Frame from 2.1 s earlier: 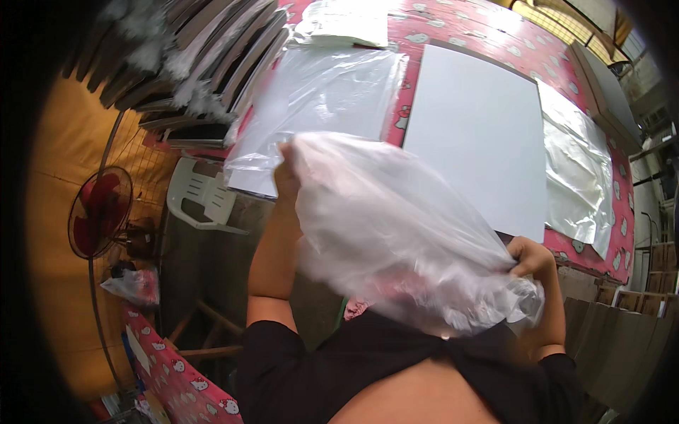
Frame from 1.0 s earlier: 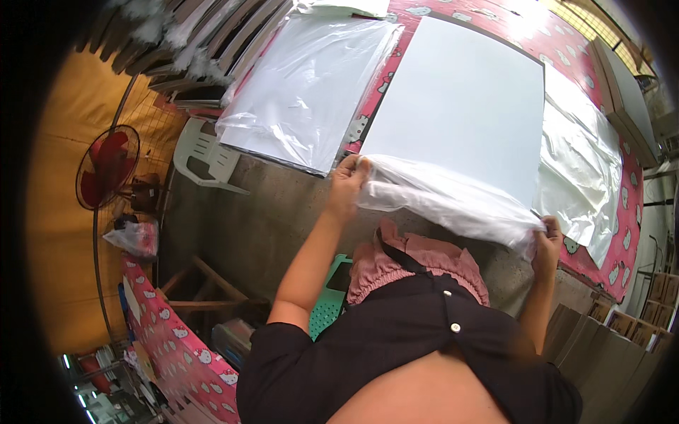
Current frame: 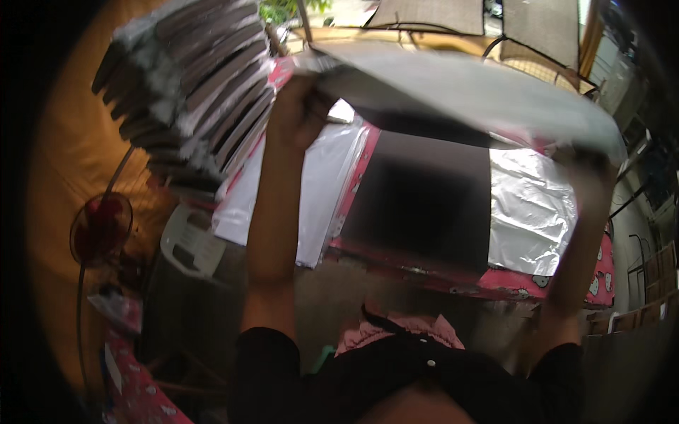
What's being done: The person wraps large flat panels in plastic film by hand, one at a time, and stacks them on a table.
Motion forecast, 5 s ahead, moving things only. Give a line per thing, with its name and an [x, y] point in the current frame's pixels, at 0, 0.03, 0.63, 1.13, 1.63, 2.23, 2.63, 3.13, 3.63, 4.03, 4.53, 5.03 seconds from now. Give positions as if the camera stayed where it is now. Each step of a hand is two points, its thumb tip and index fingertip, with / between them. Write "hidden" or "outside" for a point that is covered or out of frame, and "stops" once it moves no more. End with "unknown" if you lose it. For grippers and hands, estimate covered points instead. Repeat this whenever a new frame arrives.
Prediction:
large black-and-white flat panel: [435, 106] [441, 102] [439, 78] [448, 76] [428, 91] [436, 94] [438, 94] [420, 234] [417, 234] [425, 234] [403, 226] [285, 196]
clear plastic sleeve: [467, 90] [463, 70] [448, 25] [457, 30] [436, 38] [441, 47] [440, 53] [424, 182] [418, 216] [425, 234] [404, 226] [287, 196]
left hand: [307, 76]/[322, 67] [305, 52]/[321, 44] [361, 18]/[344, 14] [367, 7]/[354, 1] [346, 64]/[340, 61] [360, 65]/[354, 65] [384, 80]/[358, 39] [347, 173]/[342, 162] [328, 254]/[330, 235] [325, 293]/[325, 279] [301, 257]/[296, 254] [212, 218]/[201, 212]
right hand: [594, 150]/[586, 139] [598, 128]/[590, 118] [553, 35]/[545, 33] [548, 46]/[548, 48] [541, 69]/[535, 69] [530, 104]/[528, 102] [514, 97]/[516, 96] [486, 217]/[497, 195] [502, 280]/[500, 258] [499, 320]/[496, 306] [451, 321]/[450, 316] [309, 255]/[315, 257]

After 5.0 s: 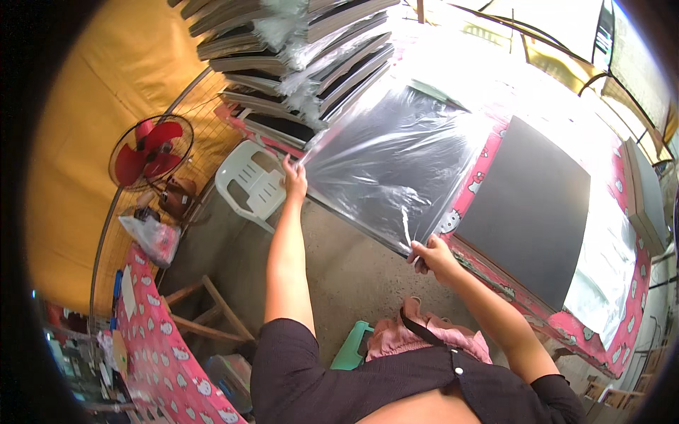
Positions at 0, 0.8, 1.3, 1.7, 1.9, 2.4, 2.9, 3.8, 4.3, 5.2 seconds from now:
large black-and-white flat panel: [390, 164] [393, 157] [402, 153] stops
clear plastic sleeve: [390, 164] [393, 157] [402, 153] stops
clear plastic sleeve: hidden hidden [605, 276] [597, 319] [605, 316] [612, 303] [605, 301] [601, 282] [319, 244] [477, 235]
clear plastic sleeve: hidden hidden hidden [597, 319] [605, 316] [612, 303] [605, 301] [601, 282] [319, 244] [471, 242]
left hand: [301, 165]/[288, 155] [320, 177]/[308, 167] [561, 250]/[563, 230] [596, 310]/[621, 257] [606, 297]/[613, 279] [616, 285]/[613, 271] [596, 262]/[600, 253] [599, 248]/[602, 251] [216, 244]/[225, 227] [449, 175]/[467, 167]
right hand: [414, 243]/[418, 246] [554, 282]/[558, 278] [615, 295]/[613, 292] [605, 292]/[602, 288] [615, 295]/[613, 286] [622, 299]/[629, 283] [626, 293]/[631, 284] [631, 274]/[630, 265] [608, 279]/[608, 277] [518, 184]/[516, 175]

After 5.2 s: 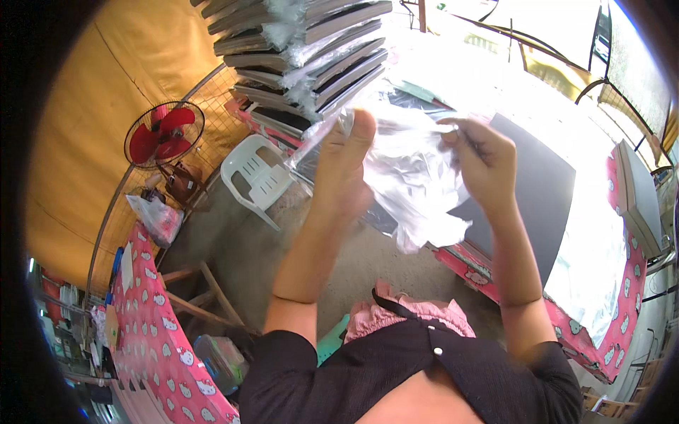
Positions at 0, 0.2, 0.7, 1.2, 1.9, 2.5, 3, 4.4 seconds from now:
clear plastic sleeve: [414, 175] [419, 168] [547, 296] [488, 227] [501, 245] [450, 255] [451, 293] [449, 223]
clear plastic sleeve: [408, 180] [412, 176] [283, 228] [387, 237] [435, 282] [414, 292] [394, 292] [381, 220]
left hand: [372, 115]/[398, 118] [356, 115]/[405, 120] [183, 205]/[180, 207] [450, 212]/[437, 204] [503, 255]/[506, 221] [438, 225]/[438, 207] [404, 266]/[402, 268] [335, 164]/[386, 143]
right hand: [453, 136]/[451, 130] [475, 128]/[472, 114] [623, 344]/[619, 350] [523, 197]/[523, 190] [547, 218]/[547, 211] [463, 254]/[469, 233] [481, 312]/[480, 296] [520, 298]/[516, 293]

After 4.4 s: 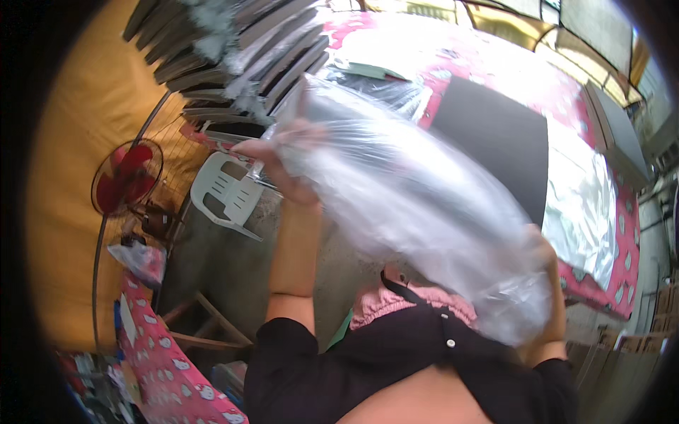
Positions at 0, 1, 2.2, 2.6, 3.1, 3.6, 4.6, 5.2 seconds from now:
large black-and-white flat panel: [493, 143] [493, 143] [483, 168] [487, 195] [517, 56] [500, 52] [476, 220] [472, 221]
clear plastic sleeve: [419, 201] [446, 235] [465, 249] [463, 283] outside [509, 29] [488, 164] [469, 218]
clear plastic sleeve: [345, 217] [385, 221] hidden hidden [455, 135] [452, 153] [426, 277] [417, 310]
left hand: [281, 171]/[330, 134] [355, 179]/[376, 168] [396, 208]/[393, 204] [392, 240]/[392, 232] outside [423, 37]/[415, 37] [409, 163]/[401, 140] [367, 298]/[364, 273]
right hand: [514, 259]/[509, 255] [523, 290]/[522, 275] [537, 277]/[535, 270] [539, 292]/[544, 286] [633, 64]/[628, 61] [583, 97]/[578, 95] [555, 226]/[557, 209] [543, 320]/[543, 308]

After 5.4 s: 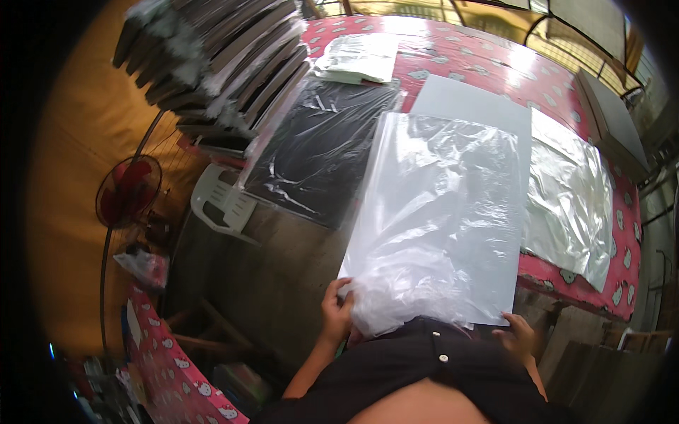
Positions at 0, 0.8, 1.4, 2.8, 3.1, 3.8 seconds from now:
large black-and-white flat panel: [440, 217] [307, 141] [323, 141] stops
clear plastic sleeve: [440, 217] [307, 141] [323, 141] stops
clear plastic sleeve: [393, 297] [172, 211] [382, 162] [444, 210] [422, 199] [407, 165]
left hand: [349, 293]/[347, 278] [138, 191]/[136, 189] [272, 126]/[272, 103] [322, 163]/[323, 172] [291, 122]/[297, 117] [244, 114]/[268, 103]
right hand: [501, 325]/[506, 313] [314, 214]/[315, 182] [444, 137]/[450, 134] [544, 170]/[526, 165] [533, 156]/[522, 153] [563, 159]/[542, 152]

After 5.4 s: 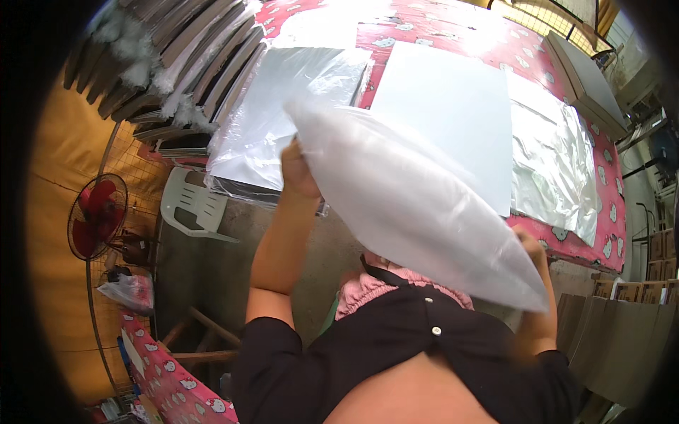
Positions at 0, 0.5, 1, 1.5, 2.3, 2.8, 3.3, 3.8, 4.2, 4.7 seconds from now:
clear plastic sleeve: [414, 201] [418, 240] [428, 205] [439, 200] [439, 244] [446, 215] [434, 260] [433, 211] outside outside
large black-and-white flat panel: [446, 117] [446, 117] [446, 117] [439, 134] [439, 181] [441, 170] [448, 201] [448, 192] [456, 9] outside
left hand: [312, 132]/[328, 118] [321, 139]/[349, 131] [335, 162]/[353, 163] [375, 162]/[367, 168] [368, 213]/[360, 210] [359, 186]/[351, 186] [351, 236]/[348, 232] [317, 189]/[325, 173] outside outside
right hand: [506, 251]/[499, 247] [518, 258]/[512, 250] [512, 224]/[512, 216] [509, 202]/[517, 205] [522, 257]/[518, 250] [520, 229]/[516, 225] [508, 247]/[510, 240] [543, 213]/[537, 191] [588, 8]/[584, 8] [559, 6]/[558, 10]

